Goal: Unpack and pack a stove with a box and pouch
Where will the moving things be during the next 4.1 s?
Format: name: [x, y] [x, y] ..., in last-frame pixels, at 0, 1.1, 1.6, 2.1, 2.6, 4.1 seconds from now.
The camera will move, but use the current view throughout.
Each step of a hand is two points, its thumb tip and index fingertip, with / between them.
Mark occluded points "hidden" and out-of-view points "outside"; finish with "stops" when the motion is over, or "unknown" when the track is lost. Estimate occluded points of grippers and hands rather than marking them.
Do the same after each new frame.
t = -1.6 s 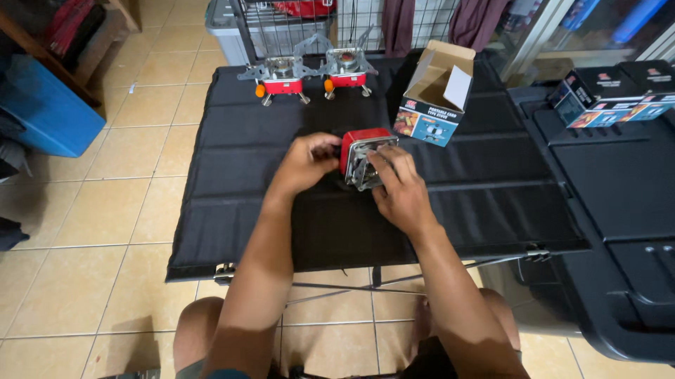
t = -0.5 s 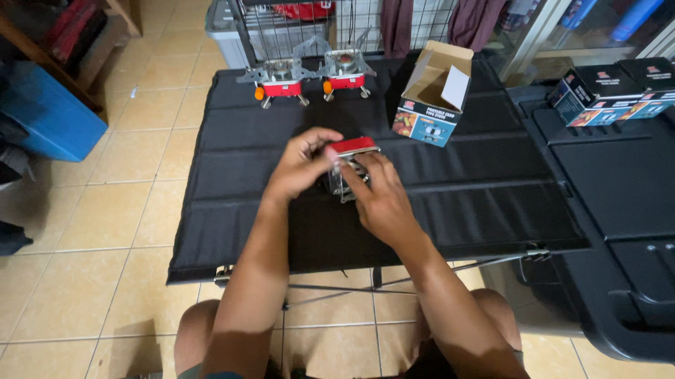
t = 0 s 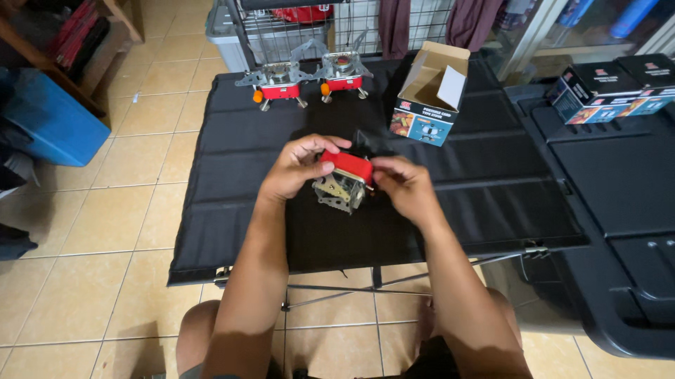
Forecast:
red and silver portable stove: [344, 180] [345, 182] [349, 178] [355, 172] [371, 165] [405, 148]
black drawstring pouch: [362, 149] [370, 150] [370, 146] [360, 136] [350, 162] [377, 112]
left hand: [335, 170]/[337, 154] [341, 176]/[346, 154] [343, 171]/[347, 144] [353, 161]/[347, 145] [348, 155]/[338, 141] [363, 152]/[354, 143]
right hand: [374, 176]/[370, 163] [374, 193]/[374, 163] [382, 177]/[391, 157] [379, 172]/[385, 157] [357, 183]/[376, 154] [425, 140]/[418, 149]

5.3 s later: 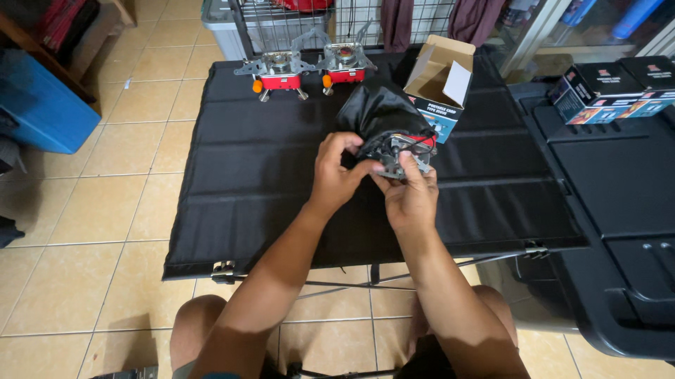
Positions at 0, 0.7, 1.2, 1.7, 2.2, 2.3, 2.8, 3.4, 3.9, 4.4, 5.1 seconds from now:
red and silver portable stove: [406, 152] [403, 153] [408, 154] [379, 154] [388, 152] [385, 154] [363, 163] [359, 168] [385, 165] hidden hidden
black drawstring pouch: [380, 116] [377, 119] [382, 122] [373, 122] [385, 124] [384, 128] [379, 133] [369, 133] [384, 130] [388, 143] [402, 134]
left hand: [382, 164]/[359, 145] [358, 166]/[353, 147] [359, 168]/[355, 173] [352, 141]/[349, 132] [369, 154]/[369, 154] [375, 156]/[358, 128] [343, 137]/[347, 141] [357, 141]/[358, 140] [370, 161]/[362, 147] [394, 179]/[398, 178] [386, 172]/[381, 168]
right hand: [406, 146]/[418, 159] [385, 157]/[414, 161] [376, 166]/[410, 161] [366, 175]/[378, 158] [374, 173]/[380, 154] [373, 175]/[371, 161] [363, 179]/[352, 177] [357, 183]/[348, 187] [372, 170]/[399, 151] [383, 170]/[415, 140] [404, 158]/[432, 154]

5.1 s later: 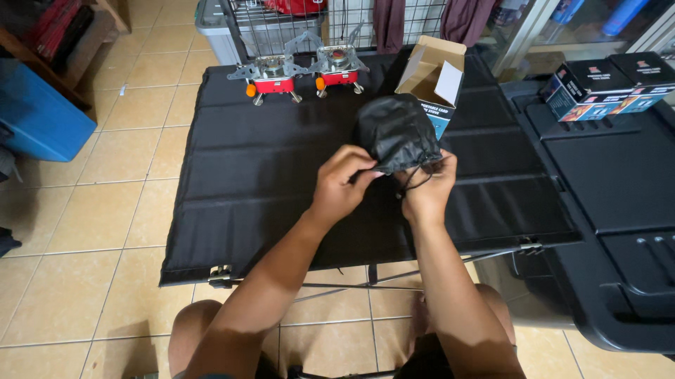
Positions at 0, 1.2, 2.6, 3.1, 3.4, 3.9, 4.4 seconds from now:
red and silver portable stove: hidden [358, 140] [377, 188] [358, 179] [368, 177] [369, 179] [361, 178]
black drawstring pouch: [397, 133] [352, 156] [361, 193] [364, 185] stops
left hand: [382, 171]/[376, 167] [327, 121]/[349, 123] [363, 153]/[365, 161] [350, 227]/[363, 152] [358, 177]/[362, 148] [360, 208]/[369, 147] [369, 201]/[373, 151]
right hand: [400, 156]/[427, 152] [378, 174]/[377, 162] [392, 210]/[385, 178] [390, 165]/[392, 163] [405, 179]/[388, 166] [443, 140]/[440, 143] [523, 157]/[543, 137]

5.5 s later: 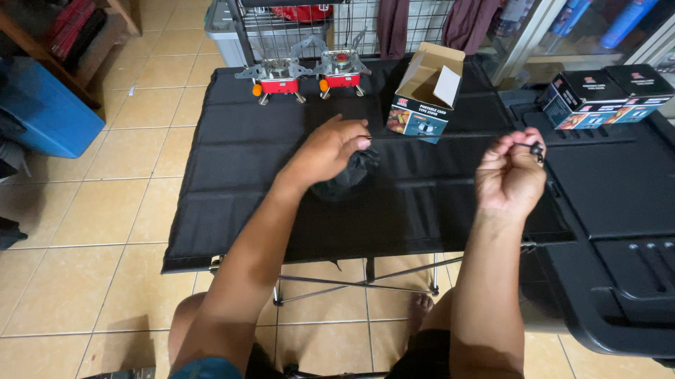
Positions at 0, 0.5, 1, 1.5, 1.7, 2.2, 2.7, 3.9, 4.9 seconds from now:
black drawstring pouch: [346, 173] [319, 154] [320, 157] [332, 164] [332, 164] [337, 162] [332, 165] [348, 179] [350, 182]
left hand: [369, 144]/[367, 145] [412, 147]/[415, 116] [413, 145]/[420, 137] [360, 126]/[362, 122] [342, 135]/[344, 137] [348, 131]/[343, 125] [305, 114]/[328, 121] [374, 139]/[378, 146] [378, 153]/[376, 162]
right hand: [531, 137]/[532, 132] [434, 139]/[446, 137] [416, 151]/[429, 125] [508, 131]/[506, 133] [519, 134]/[523, 141] [367, 173]/[376, 151] [340, 201]/[354, 153] [389, 153]/[389, 151] [381, 160]/[379, 151]

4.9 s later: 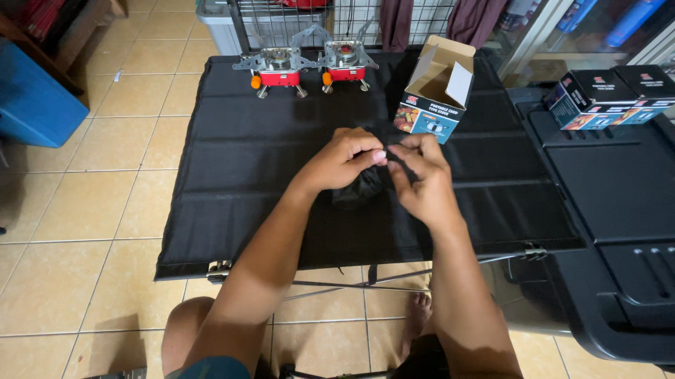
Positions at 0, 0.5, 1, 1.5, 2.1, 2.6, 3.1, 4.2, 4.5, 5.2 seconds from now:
black drawstring pouch: [356, 185] [357, 186] [357, 184] [355, 185] [356, 186] [358, 185] [357, 185] [350, 176] [346, 172] [356, 158]
left hand: [387, 155]/[384, 164] [385, 167]/[383, 158] [383, 157]/[385, 152] [382, 149]/[378, 155] [379, 147]/[378, 154] [391, 171]/[393, 153] [387, 158]/[385, 163] [365, 152]/[364, 134] [348, 122]/[354, 135] [315, 115]/[352, 121]
right hand: [390, 162]/[389, 153] [380, 163]/[388, 161] [384, 162]/[384, 159] [383, 159]/[382, 159] [380, 159]/[380, 160] [386, 159]/[385, 161] [398, 152]/[398, 154] [370, 166]/[369, 152] [327, 206]/[363, 141] [343, 191]/[390, 126]

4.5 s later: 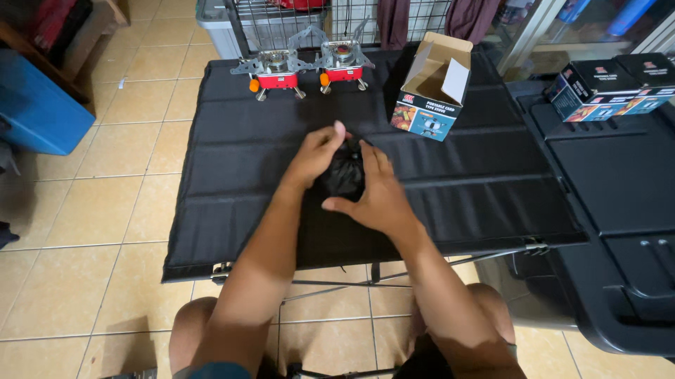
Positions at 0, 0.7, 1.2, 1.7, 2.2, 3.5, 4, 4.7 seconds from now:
black drawstring pouch: [344, 172] [354, 158] [370, 167] [377, 165] [406, 154] [420, 187] [435, 139] [421, 142]
open cardboard stove box: [431, 89] [431, 89] [431, 89] [431, 89] [431, 89] [333, 140] [344, 135] [349, 149]
left hand: [345, 123]/[352, 135] [311, 117]/[350, 121] [348, 128]/[367, 130] [367, 152]/[366, 142] [367, 106]/[370, 103] [305, 153]/[304, 151] [358, 190]/[379, 178] [318, 184]/[326, 157]
right hand: [325, 206]/[360, 141] [340, 191]/[386, 124] [361, 164]/[396, 118] [378, 163]/[398, 130] [412, 153]/[427, 135] [434, 187]/[432, 140] [475, 146]/[441, 132] [458, 160]/[466, 127]

